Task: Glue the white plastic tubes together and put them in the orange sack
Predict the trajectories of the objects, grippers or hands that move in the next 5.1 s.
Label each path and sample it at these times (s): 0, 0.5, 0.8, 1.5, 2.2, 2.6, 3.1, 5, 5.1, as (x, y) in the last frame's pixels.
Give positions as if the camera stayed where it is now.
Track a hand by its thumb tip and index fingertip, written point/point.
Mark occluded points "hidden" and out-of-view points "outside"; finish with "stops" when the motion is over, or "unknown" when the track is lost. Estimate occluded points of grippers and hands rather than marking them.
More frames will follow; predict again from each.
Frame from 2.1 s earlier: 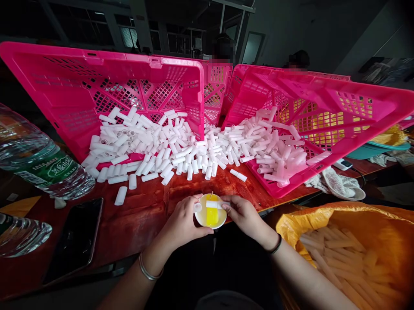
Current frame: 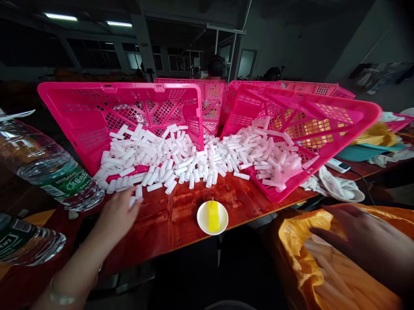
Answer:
white plastic tube: (131, 202) (148, 216) (168, 212) (202, 212) (203, 213) (203, 213) (203, 213) hidden hidden
white plastic tube: (241, 176) (233, 197) (218, 213) (219, 213) (220, 213) (220, 213) (224, 209) hidden hidden
left hand: (143, 199)/(142, 190) (149, 216)/(149, 201) (163, 216)/(169, 212) (212, 236)/(207, 204) (212, 236)/(207, 204) (211, 236)/(207, 203) (202, 215)/(206, 209) (182, 212)/(183, 204) (181, 213)/(183, 205)
right hand: (304, 219)/(308, 213) (237, 201)/(234, 195) (228, 217)/(218, 210) (225, 216)/(220, 208) (225, 217)/(222, 209) (226, 216)/(221, 208) (231, 215)/(230, 209) (218, 186)/(219, 188) (219, 180)/(216, 182)

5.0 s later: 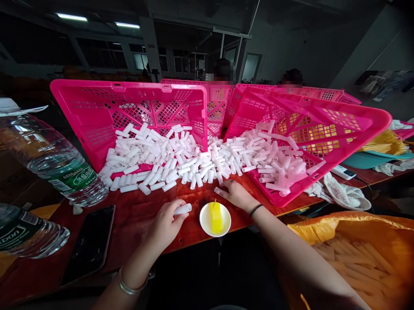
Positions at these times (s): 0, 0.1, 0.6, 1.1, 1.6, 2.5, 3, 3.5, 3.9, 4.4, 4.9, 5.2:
white plastic tube: (182, 209) (182, 211) (194, 222) (203, 215) (202, 215) (201, 212) (209, 225) (212, 232) (221, 241) (248, 282) hidden hidden
white plastic tube: hidden (223, 179) (225, 206) (222, 223) (223, 220) (229, 216) (234, 227) (239, 230) (242, 238) (255, 267) hidden hidden
white plastic tube: hidden hidden hidden hidden hidden hidden hidden hidden hidden hidden (170, 181) (176, 194)
left hand: (184, 212)/(186, 204) (183, 213)/(185, 205) (207, 245)/(200, 212) (215, 241)/(208, 208) (215, 240)/(209, 207) (208, 224)/(206, 211) (212, 229)/(214, 220) (220, 240)/(216, 226) (221, 246)/(219, 238) (257, 270)/(255, 294) (171, 184)/(172, 183) (178, 196)/(178, 191)
right hand: (221, 187)/(221, 190) (222, 181)/(219, 183) (234, 207)/(224, 196) (230, 225)/(223, 215) (229, 225)/(226, 221) (236, 221)/(234, 217) (244, 231)/(237, 228) (248, 233)/(242, 228) (245, 239)/(240, 240) (247, 242)/(256, 265) (284, 201)/(280, 204) (220, 176)/(210, 176)

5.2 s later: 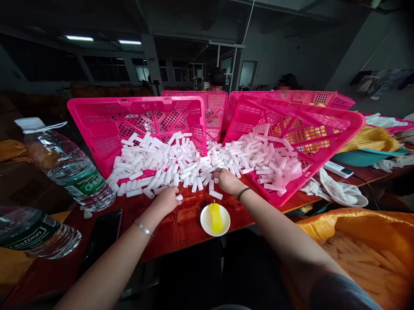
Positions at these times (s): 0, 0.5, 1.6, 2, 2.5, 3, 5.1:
white plastic tube: (179, 197) (178, 218) (204, 217) (204, 216) (204, 216) (204, 214) hidden
white plastic tube: hidden (193, 179) (219, 222) (220, 221) (223, 222) (224, 222) hidden
left hand: (181, 199)/(181, 194) (172, 224)/(181, 217) (217, 239)/(208, 208) (217, 239)/(208, 208) (218, 239)/(209, 208) (217, 239)/(209, 208) (173, 206)/(175, 206)
right hand: (219, 179)/(210, 179) (193, 183)/(190, 184) (228, 226)/(221, 223) (229, 225)/(221, 221) (230, 225)/(224, 219) (232, 226)/(226, 219) (228, 183)/(228, 184)

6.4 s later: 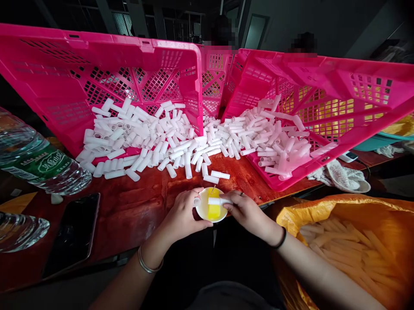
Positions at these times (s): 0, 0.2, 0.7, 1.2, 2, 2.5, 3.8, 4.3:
white plastic tube: (197, 201) (197, 203) (196, 202) (196, 200) (217, 226) hidden hidden hidden
white plastic tube: (219, 201) (219, 205) (218, 207) (217, 210) (236, 222) hidden hidden hidden
white plastic tube: (171, 171) (171, 171) (171, 171) (171, 171) (171, 171) (171, 173) (198, 205) (197, 206)
white plastic tube: (221, 175) (221, 175) (221, 175) (221, 175) (221, 175) (221, 175) (219, 201) (216, 209)
left hand: (208, 224)/(204, 193) (208, 224)/(204, 194) (208, 224)/(204, 194) (207, 224)/(204, 194) (219, 232)/(218, 231) (171, 181)/(181, 174) (209, 231)/(202, 199) (210, 227)/(202, 198)
right hand: (225, 206)/(217, 199) (225, 209)/(218, 202) (225, 207)/(220, 204) (229, 219)/(220, 218) (228, 220)/(231, 227) unknown

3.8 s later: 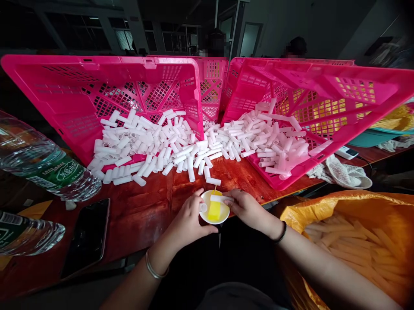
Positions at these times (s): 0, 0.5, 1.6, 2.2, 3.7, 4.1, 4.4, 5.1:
white plastic tube: (221, 199) (218, 206) (216, 208) (227, 203) hidden hidden hidden hidden
white plastic tube: (191, 174) (191, 174) (191, 174) (191, 174) (191, 174) (187, 183) (180, 191) (201, 205)
white plastic tube: hidden hidden hidden hidden hidden hidden (197, 154) (219, 191)
left hand: (214, 231)/(206, 200) (214, 228)/(205, 199) (214, 226)/(205, 200) (203, 214)/(208, 205) (188, 189)/(197, 182) (185, 185)/(190, 181) (183, 194)/(184, 189) (213, 228)/(206, 197)
right hand: (224, 202)/(220, 199) (226, 211)/(222, 210) (227, 216)/(221, 212) (232, 209)/(228, 202) unknown

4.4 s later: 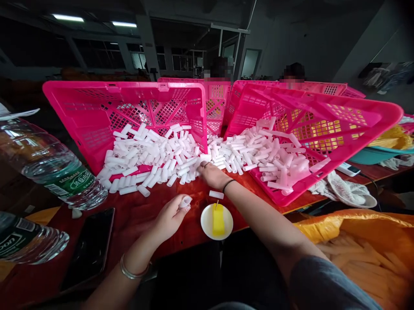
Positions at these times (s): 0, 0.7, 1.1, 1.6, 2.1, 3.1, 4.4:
white plastic tube: (185, 202) (204, 218) (204, 219) (204, 219) (204, 219) (200, 215) hidden
white plastic tube: (202, 166) (222, 204) (223, 206) (221, 207) (222, 208) (230, 209) hidden
left hand: (188, 205)/(188, 201) (216, 243)/(209, 210) (217, 242)/(210, 210) (217, 242)/(210, 210) (216, 241)/(209, 212) (211, 230)/(204, 214) (184, 182)/(196, 179)
right hand: (201, 174)/(198, 173) (229, 208)/(222, 200) (228, 210)/(223, 199) (231, 211)/(225, 206) (231, 213)/(226, 209) (242, 217)/(234, 210) (294, 222)/(293, 208)

